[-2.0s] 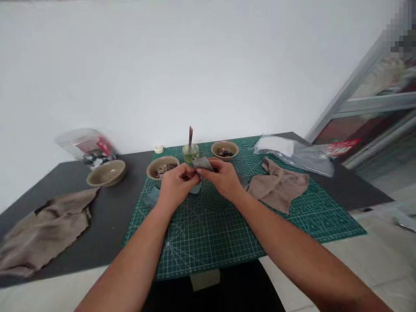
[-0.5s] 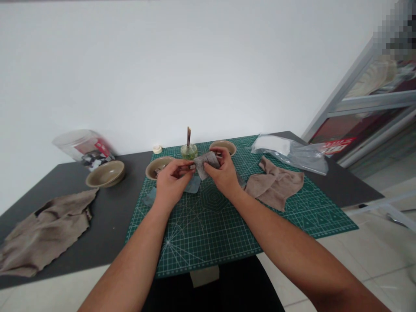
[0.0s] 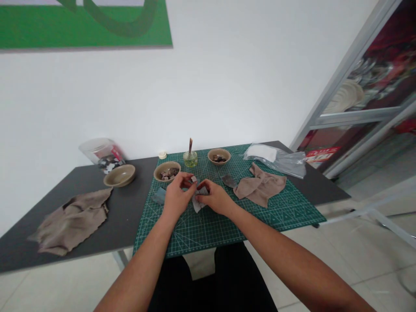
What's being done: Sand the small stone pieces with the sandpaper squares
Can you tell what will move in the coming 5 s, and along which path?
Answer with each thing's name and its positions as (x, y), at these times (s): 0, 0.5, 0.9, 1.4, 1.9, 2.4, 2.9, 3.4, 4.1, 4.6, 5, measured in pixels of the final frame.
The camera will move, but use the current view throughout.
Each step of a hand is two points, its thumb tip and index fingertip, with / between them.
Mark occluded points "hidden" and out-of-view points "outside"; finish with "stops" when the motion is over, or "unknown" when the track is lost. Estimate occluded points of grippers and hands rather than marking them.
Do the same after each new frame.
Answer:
small dark stone piece: (193, 179) (202, 208) (202, 209) hidden hidden hidden hidden hidden (201, 205) (191, 201) (192, 202)
brown-grey sandpaper square: (200, 199) (209, 210) (207, 205) (207, 205) (206, 206) (204, 208) (207, 206) (206, 208) (209, 206) (220, 195) (215, 179)
left hand: (195, 183)/(193, 178) (207, 212)/(206, 209) (202, 214)/(208, 207) (201, 212)/(208, 199) (204, 212)/(208, 203) (203, 213)/(208, 202) (200, 212)/(207, 196) (204, 208)/(208, 201) (201, 209)/(205, 205) (196, 203)/(195, 202) (197, 204)/(196, 203)
right hand: (198, 197)/(198, 191) (212, 215)/(206, 208) (208, 214)/(205, 213) (209, 211)/(209, 214) (211, 207)/(211, 209) (209, 210)/(208, 211) (211, 207)/(212, 210) (208, 208)/(207, 208) (210, 210)/(205, 197) (219, 202)/(222, 205) (215, 181)/(211, 177)

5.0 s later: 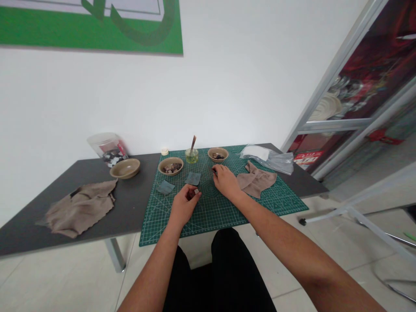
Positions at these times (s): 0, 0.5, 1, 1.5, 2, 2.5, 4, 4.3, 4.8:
small dark stone piece: (195, 192) (183, 187) (176, 189) (184, 167) (186, 165) (188, 167) (190, 171) (190, 170) (193, 171)
blue-grey sandpaper square: (193, 179) (192, 179) (194, 171) (199, 165) (200, 162) (196, 164) (196, 169) (196, 168) (198, 164)
left hand: (200, 193)/(198, 192) (186, 187)/(185, 186) (177, 188)/(178, 184) (185, 166)/(182, 163) (187, 167)/(187, 164) (192, 170)/(189, 166) (192, 174)/(188, 177) (192, 175)/(189, 177) (194, 176)/(192, 178)
right hand: (215, 174)/(212, 171) (192, 185)/(193, 172) (192, 175)/(196, 177) (195, 167)/(196, 167) (196, 164)/(198, 164) (193, 168)/(194, 162) (193, 167)/(192, 167) (193, 168)/(191, 167) (195, 164)/(195, 166)

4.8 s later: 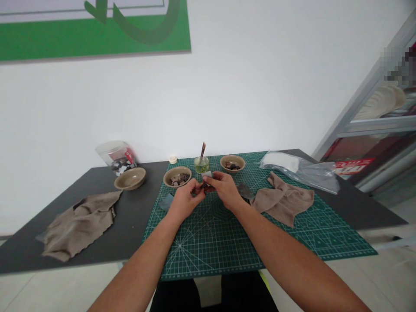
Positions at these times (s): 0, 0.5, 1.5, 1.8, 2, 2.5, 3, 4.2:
left hand: (203, 192)/(200, 194) (200, 188)/(199, 181) (198, 189)/(197, 187) (198, 189)/(198, 188) (198, 189)/(198, 186) (197, 189)/(198, 186) (196, 185)/(198, 178) (197, 186)/(195, 184)
right hand: (204, 178)/(203, 179) (202, 184)/(198, 183) (202, 186)/(199, 185) (204, 186)/(197, 186) (204, 185)/(198, 185) (204, 185)/(198, 186) (204, 180)/(211, 175) (202, 187)/(194, 179)

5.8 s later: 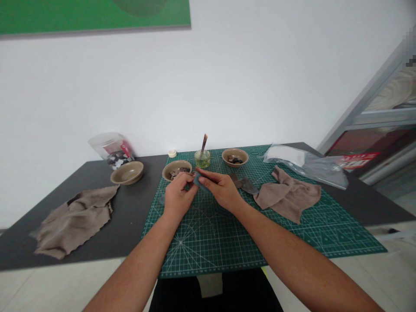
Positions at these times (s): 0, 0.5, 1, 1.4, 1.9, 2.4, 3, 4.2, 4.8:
small dark stone piece: (194, 174) (195, 176) (197, 179) (197, 179) (203, 179) (197, 175) stops
blue-grey sandpaper square: (198, 179) (201, 179) (204, 184) (205, 187) (211, 183) (209, 176) (199, 177) (200, 186) (209, 177)
left hand: (197, 181)/(195, 186) (199, 181)/(196, 188) (200, 182)/(197, 189) (200, 182)/(197, 191) (202, 182)/(200, 182) (198, 177)/(195, 173) (198, 177)/(195, 179) (197, 177)/(193, 181) (200, 177)/(197, 174)
right hand: (199, 180)/(196, 169) (200, 183)/(199, 172) (200, 183)/(199, 174) (202, 180)/(200, 175) (207, 173)/(203, 174) (207, 173)/(204, 167) (203, 184)/(192, 172) (201, 184)/(192, 180) (211, 174)/(209, 168)

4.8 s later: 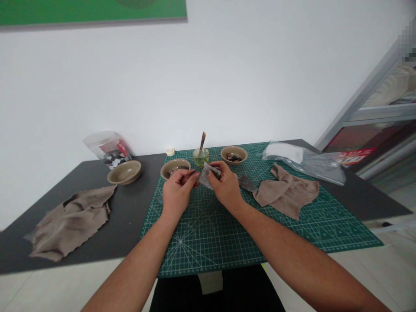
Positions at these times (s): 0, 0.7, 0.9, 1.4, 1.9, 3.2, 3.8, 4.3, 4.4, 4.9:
small dark stone piece: (196, 175) (197, 176) (197, 176) (196, 176) (196, 175) (192, 174) (192, 186) (198, 220) (201, 217) hidden
blue-grey sandpaper square: (208, 175) (200, 176) (201, 177) (201, 178) (201, 179) (208, 176) (201, 207) (211, 217) (207, 212) (204, 214)
left hand: (198, 175)/(196, 173) (200, 179)/(200, 179) (198, 179)/(196, 184) (198, 178)/(196, 182) (199, 178)/(195, 182) (194, 175)/(189, 178) (193, 191)/(193, 185) (204, 219)/(205, 219) (206, 219)/(205, 218) (200, 225)/(207, 219)
right hand: (209, 172)/(208, 166) (205, 178)/(196, 171) (201, 182)/(192, 175) (202, 182)/(191, 172) (204, 181)/(195, 168) (208, 174)/(210, 167) (199, 201)/(198, 192) (207, 226)/(199, 211) (209, 223)/(203, 210) (209, 219)/(207, 217)

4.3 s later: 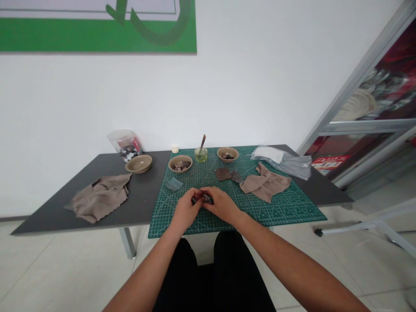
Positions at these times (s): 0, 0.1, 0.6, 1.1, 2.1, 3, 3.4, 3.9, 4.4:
small dark stone piece: (197, 198) (199, 197) hidden hidden hidden (188, 198) (189, 199) (185, 201) (178, 198)
blue-grey sandpaper square: (206, 198) (204, 194) (201, 196) (202, 198) (201, 203) (205, 190) (208, 192) (199, 188) (192, 186)
left hand: (202, 198)/(202, 198) (203, 198)/(202, 198) (198, 203)/(204, 199) (195, 204)/(201, 196) (194, 205)/(203, 192) (189, 200)/(191, 192) (191, 201)/(190, 195) (188, 201)/(189, 195) (180, 199)/(179, 196)
right hand: (203, 204)/(198, 193) (205, 202)/(201, 192) (205, 200)/(203, 199) (203, 202)/(201, 202) (199, 201)/(197, 201) (209, 191)/(206, 190) (208, 194)/(207, 191) (196, 175)/(191, 173) (192, 192)/(190, 183)

